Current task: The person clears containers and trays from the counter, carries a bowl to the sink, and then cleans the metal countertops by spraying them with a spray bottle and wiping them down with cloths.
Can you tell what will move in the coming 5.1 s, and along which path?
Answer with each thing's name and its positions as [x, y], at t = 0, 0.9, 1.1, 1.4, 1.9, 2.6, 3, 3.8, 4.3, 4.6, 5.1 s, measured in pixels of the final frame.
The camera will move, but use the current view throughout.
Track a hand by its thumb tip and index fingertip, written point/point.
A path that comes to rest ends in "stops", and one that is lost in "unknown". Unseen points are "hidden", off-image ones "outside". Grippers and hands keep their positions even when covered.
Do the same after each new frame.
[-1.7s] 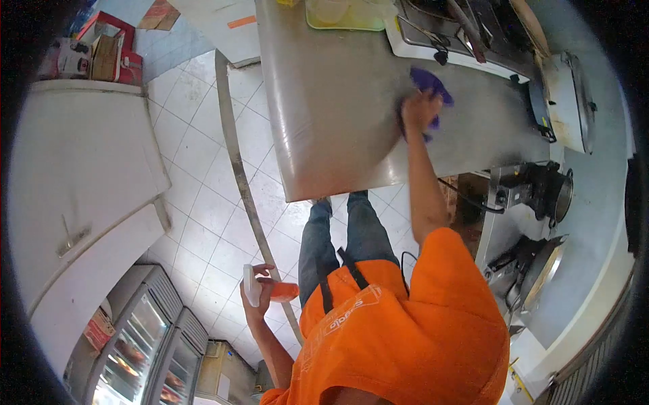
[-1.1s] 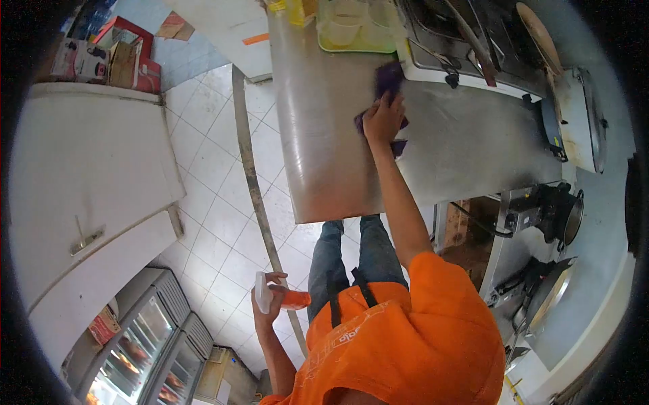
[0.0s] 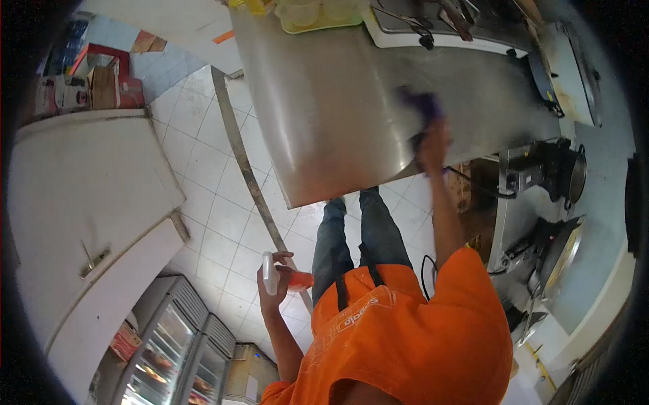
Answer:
purple cloth: [424, 113] [504, 130] [502, 110] [530, 143] [510, 130] [519, 239] [536, 205] [522, 203] [520, 211] [543, 210] [527, 218]
orange spray bottle: [289, 278] [362, 249] [414, 224] [468, 189] [481, 84] [475, 80] stops
black gas burner with steel arm: [540, 168] [540, 168] [540, 168] [540, 168] [540, 168] [541, 172] [541, 154] [539, 156] [544, 173] [543, 178] [540, 172]
left hand: [288, 272]/[285, 261] [387, 242]/[389, 231] [447, 216]/[443, 206] [502, 178]/[492, 167] [513, 90]/[503, 70] [522, 189]/[534, 165] [529, 151]/[543, 139] [527, 157]/[541, 143] [530, 196]/[539, 174] [529, 207]/[538, 186] [507, 138]/[497, 121]
right hand: [418, 138]/[424, 123] [492, 130]/[501, 126] [498, 118]/[504, 112] [521, 137]/[528, 139] [504, 147]/[510, 136] [523, 241]/[527, 237] [535, 197]/[541, 198] [527, 204]/[529, 200] [524, 213]/[525, 210] [547, 212]/[548, 213] [529, 220]/[530, 216]

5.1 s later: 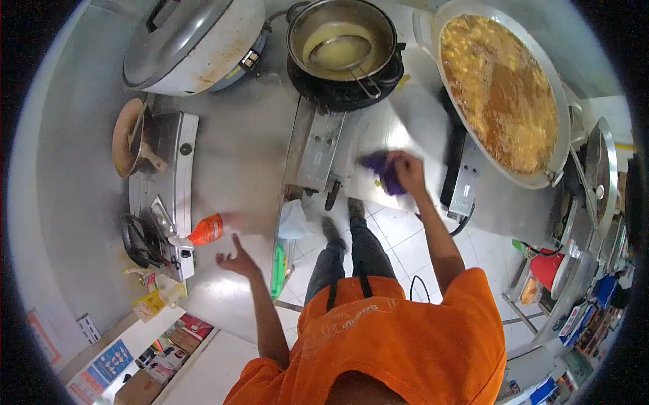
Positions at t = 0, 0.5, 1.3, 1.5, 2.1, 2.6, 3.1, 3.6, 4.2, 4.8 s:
purple cloth: [385, 171] [372, 216] [408, 261] [441, 274] [487, 279] [473, 314] [481, 324] [495, 304] [507, 297] hidden
orange spray bottle: [203, 232] [203, 231] [330, 257] [368, 248] [451, 258] [441, 260] [434, 248] [463, 239] [525, 195] [533, 217]
left hand: [238, 232]/[220, 247] [187, 230]/[168, 237] [344, 257]/[341, 246] [391, 246]/[390, 238] [474, 252]/[480, 237] [459, 251]/[460, 245] [454, 240]/[454, 235] [493, 224]/[493, 218] [552, 186]/[549, 185] [558, 212]/[556, 205]
right hand: [394, 165]/[387, 162] [380, 211]/[370, 203] [423, 259]/[418, 251] [458, 281]/[453, 270] [502, 288]/[502, 277] [486, 312]/[482, 312] [491, 324]/[490, 323] [504, 305]/[503, 298] [519, 301]/[519, 295] [495, 325]/[492, 321]

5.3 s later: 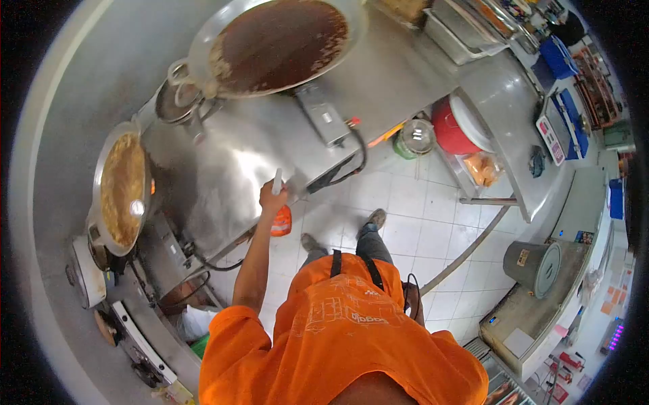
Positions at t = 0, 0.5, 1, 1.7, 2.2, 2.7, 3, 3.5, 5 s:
purple cloth: hidden [481, 223] [528, 165] [528, 165] [528, 165] [528, 165] [528, 165] [528, 165] [522, 285]
orange spray bottle: [280, 211] [395, 162] [441, 100] [403, 41] [484, 113] [504, 97] [522, 91] [499, 95] [531, 199]
dark green rag: [536, 161] [536, 161] [536, 161] [536, 161] [536, 161] [536, 161] [536, 161] [536, 161] [528, 284]
left hand: [286, 188]/[282, 180] [394, 139]/[391, 124] [446, 84]/[446, 83] [410, 29]/[409, 28] [496, 113]/[493, 109] [513, 87]/[508, 87] [531, 84]/[527, 82] [508, 89]/[502, 83] [542, 194]/[538, 189]
right hand: [408, 287]/[406, 282] [500, 223]/[498, 212] [521, 183]/[523, 176] [503, 206]/[498, 204] [512, 185]/[507, 185] [518, 225]/[513, 226] [520, 239]/[516, 239] [515, 234]/[511, 236] [527, 285]/[529, 286]

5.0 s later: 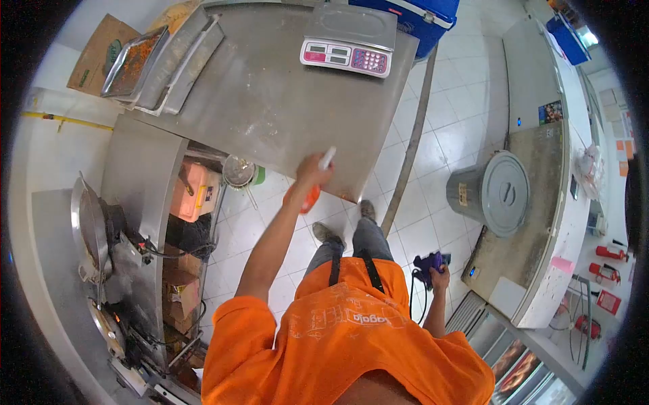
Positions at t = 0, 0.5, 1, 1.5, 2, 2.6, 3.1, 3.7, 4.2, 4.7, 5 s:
purple cloth: [427, 268] [447, 230] [434, 225] [408, 218] hidden hidden [221, 203] [207, 265] [201, 305] [198, 331] [202, 345]
orange spray bottle: [308, 190] [316, 158] [306, 199] [216, 211] [151, 237] [147, 269] [159, 308] [157, 330] [166, 351] [169, 369] [190, 398]
dark green rag: [442, 260] [455, 217] [436, 213] hidden hidden hidden hidden hidden hidden hidden hidden
left hand: [332, 166]/[326, 160] [319, 125]/[312, 127] [301, 170]/[291, 162] [193, 198]/[188, 197] [133, 235]/[135, 239] [134, 268]/[132, 266] [146, 311]/[149, 310] [146, 331]/[148, 331] [158, 350]/[158, 349] [160, 367]/[160, 367] [188, 397]/[185, 397]
right hand: [430, 269]/[438, 268] [450, 232]/[458, 225] [437, 228]/[442, 217] [402, 228]/[404, 219] [315, 227]/[319, 217] [258, 203]/[260, 195] [223, 207]/[223, 201] [209, 280]/[207, 274] [202, 313]/[200, 310] [198, 337]/[196, 333] [203, 353]/[201, 348]

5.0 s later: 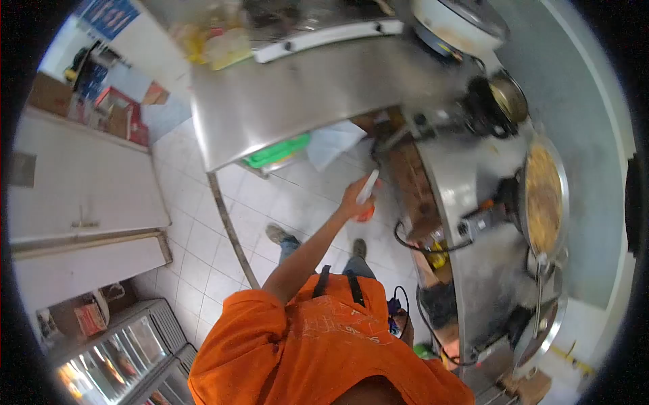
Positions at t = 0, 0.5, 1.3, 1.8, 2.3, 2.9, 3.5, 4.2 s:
purple cloth: [393, 314] [252, 165] [211, 91] hidden hidden hidden hidden hidden
orange spray bottle: [365, 202] [180, 199] [106, 158] [105, 86] [121, 34] outside outside outside
dark green rag: hidden [241, 142] [207, 73] hidden hidden hidden hidden hidden
left hand: [370, 195]/[376, 184] [169, 187]/[167, 177] [98, 148]/[97, 146] [101, 80]/[101, 77] [118, 27]/[118, 28] outside outside outside
right hand: [388, 318]/[393, 313] [245, 171]/[251, 160] [201, 89]/[204, 82] [156, 88]/[160, 89] [162, 31]/[164, 33] [173, 2]/[175, 3] outside outside

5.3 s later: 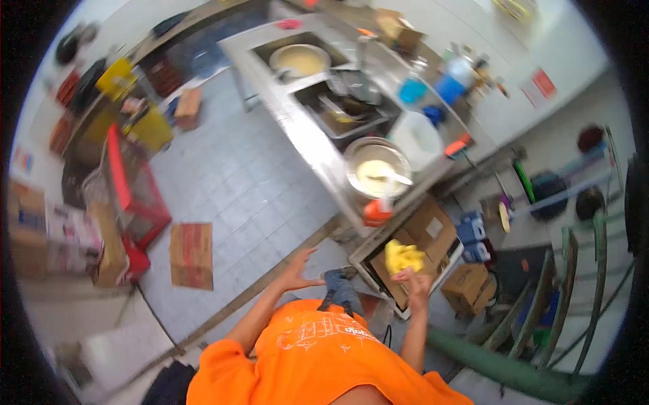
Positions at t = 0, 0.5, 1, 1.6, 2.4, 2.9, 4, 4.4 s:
yellow cloth: [403, 258] [167, 281] [95, 321] [79, 358] hidden hidden hidden hidden
left hand: [320, 280]/[314, 251] [180, 287]/[176, 279] [107, 324]/[106, 325] [87, 365]/[89, 367] outside unknown
right hand: [412, 268]/[403, 276] [181, 267]/[187, 266] [92, 310]/[94, 307] [78, 344]/[76, 343] unknown

